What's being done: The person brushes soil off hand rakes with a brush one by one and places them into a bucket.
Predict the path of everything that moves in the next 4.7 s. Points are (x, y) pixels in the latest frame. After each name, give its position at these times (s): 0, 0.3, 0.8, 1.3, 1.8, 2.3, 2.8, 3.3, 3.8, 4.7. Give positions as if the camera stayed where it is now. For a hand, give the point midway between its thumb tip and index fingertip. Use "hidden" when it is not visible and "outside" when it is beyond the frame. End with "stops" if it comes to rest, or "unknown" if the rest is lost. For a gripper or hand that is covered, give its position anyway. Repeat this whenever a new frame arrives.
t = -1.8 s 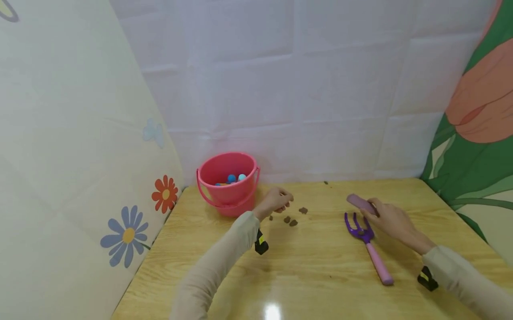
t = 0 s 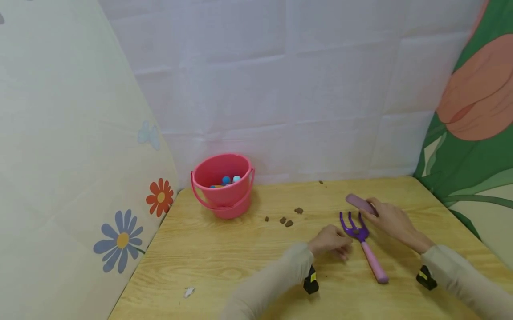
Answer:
purple hand rake with pink handle: (363, 244) (363, 244) (364, 244) (365, 244) (364, 244) (362, 244) (354, 242) (342, 240) (326, 234) (306, 226)
mauve cleaning brush: (366, 206) (366, 206) (368, 206) (367, 207) (365, 208) (366, 208) (366, 207) (357, 207) (351, 205) (342, 207)
left hand: (356, 248) (362, 252) (370, 252) (371, 251) (369, 253) (370, 253) (363, 249) (349, 246) (331, 240) (315, 232)
right hand: (369, 207) (371, 206) (371, 207) (371, 208) (368, 209) (369, 209) (369, 208) (361, 207) (355, 206) (345, 209)

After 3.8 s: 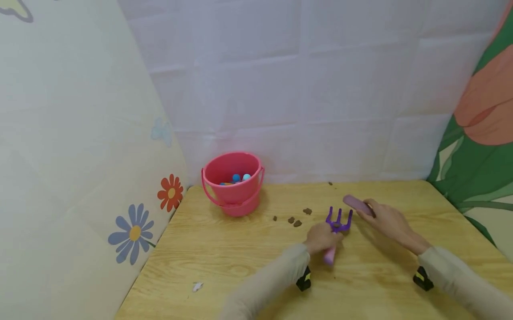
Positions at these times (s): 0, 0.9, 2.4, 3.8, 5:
purple hand rake with pink handle: (336, 236) (315, 227) (291, 220) (282, 211) (269, 181)
mauve cleaning brush: (362, 207) (353, 209) (310, 211) (324, 209) (336, 216)
left hand: (341, 242) (325, 233) (295, 226) (286, 218) (274, 187)
right hand: (366, 208) (357, 211) (312, 214) (326, 211) (338, 218)

